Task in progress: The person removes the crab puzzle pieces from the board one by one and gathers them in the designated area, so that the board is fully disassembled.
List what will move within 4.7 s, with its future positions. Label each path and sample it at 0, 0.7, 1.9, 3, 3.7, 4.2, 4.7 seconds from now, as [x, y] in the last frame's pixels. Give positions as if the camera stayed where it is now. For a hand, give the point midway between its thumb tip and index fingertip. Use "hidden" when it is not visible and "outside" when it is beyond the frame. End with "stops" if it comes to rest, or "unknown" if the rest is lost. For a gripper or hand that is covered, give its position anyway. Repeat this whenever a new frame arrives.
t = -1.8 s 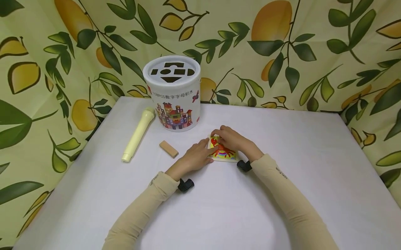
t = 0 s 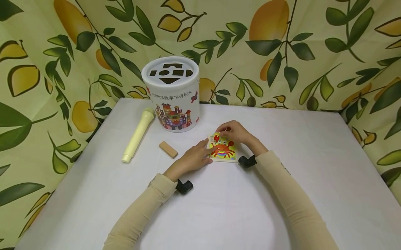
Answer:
yellow puzzle piece with red crab claw: [216, 138] [248, 133] stops
right hand: [221, 133] [253, 129] [254, 127] [220, 142] [221, 140] [224, 138] [224, 138]

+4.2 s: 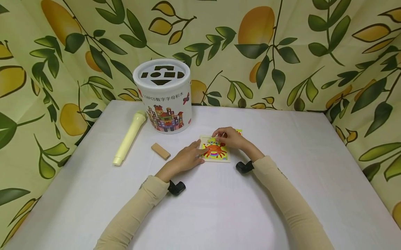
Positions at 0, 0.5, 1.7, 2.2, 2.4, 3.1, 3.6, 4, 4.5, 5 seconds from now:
puzzle piece with crab eyes: [213, 141] [213, 140] [232, 133] [251, 133] stops
right hand: [216, 139] [216, 138] [237, 130] [258, 129] [257, 130] [253, 128] [223, 144] [222, 145] [222, 144] [225, 138]

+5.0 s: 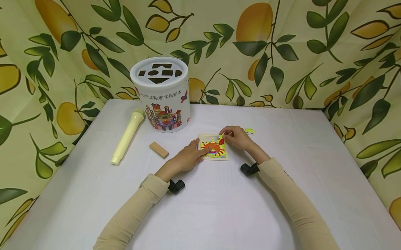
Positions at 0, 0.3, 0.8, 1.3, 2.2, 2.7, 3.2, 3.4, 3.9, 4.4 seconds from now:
yellow puzzle piece with red crab claw: [222, 140] [223, 138] [248, 126] [263, 133] stops
right hand: [224, 136] [226, 134] [253, 121] [269, 129] [267, 127] [218, 136] [208, 142] stops

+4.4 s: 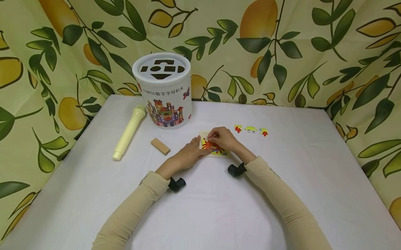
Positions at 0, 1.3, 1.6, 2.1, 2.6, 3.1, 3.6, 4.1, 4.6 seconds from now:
puzzle piece with crab side and legs: [207, 143] [239, 138] stops
orange crab body puzzle piece: [214, 145] [214, 145] [214, 145] [214, 145] [215, 144] [216, 143] [217, 140] [243, 135] [253, 140]
right hand: [210, 140] [245, 136] [244, 136] [235, 134] [217, 139] [217, 138] [220, 137] [250, 131] [257, 134]

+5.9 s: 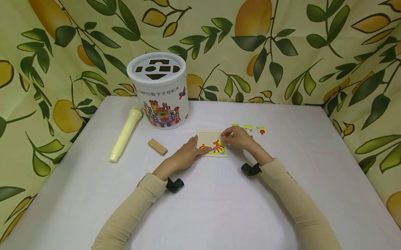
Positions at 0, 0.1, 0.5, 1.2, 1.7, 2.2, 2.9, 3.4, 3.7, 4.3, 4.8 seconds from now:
puzzle piece with crab side and legs: [219, 144] [219, 143] [219, 144] [219, 144] [224, 140] [258, 139] [262, 140] stops
right hand: [224, 140] [221, 142] [220, 145] [225, 142] [230, 138] [264, 135] [270, 137] [248, 138] [216, 144] [204, 150] [205, 149]

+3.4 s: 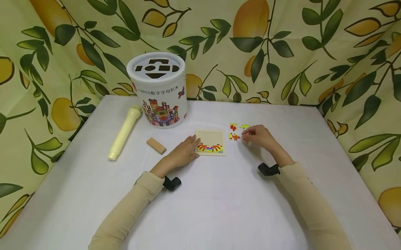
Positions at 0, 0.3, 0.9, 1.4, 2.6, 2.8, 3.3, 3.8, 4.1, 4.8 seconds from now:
corner puzzle piece with crab legs: [202, 148] [202, 148] [200, 149] [200, 148] [202, 147] [208, 142] [235, 148] [235, 148] [234, 148] hidden
right hand: [245, 137] [215, 143] [202, 148] [203, 148] [206, 145] [213, 140] [241, 146] [242, 146] [239, 144] [210, 148]

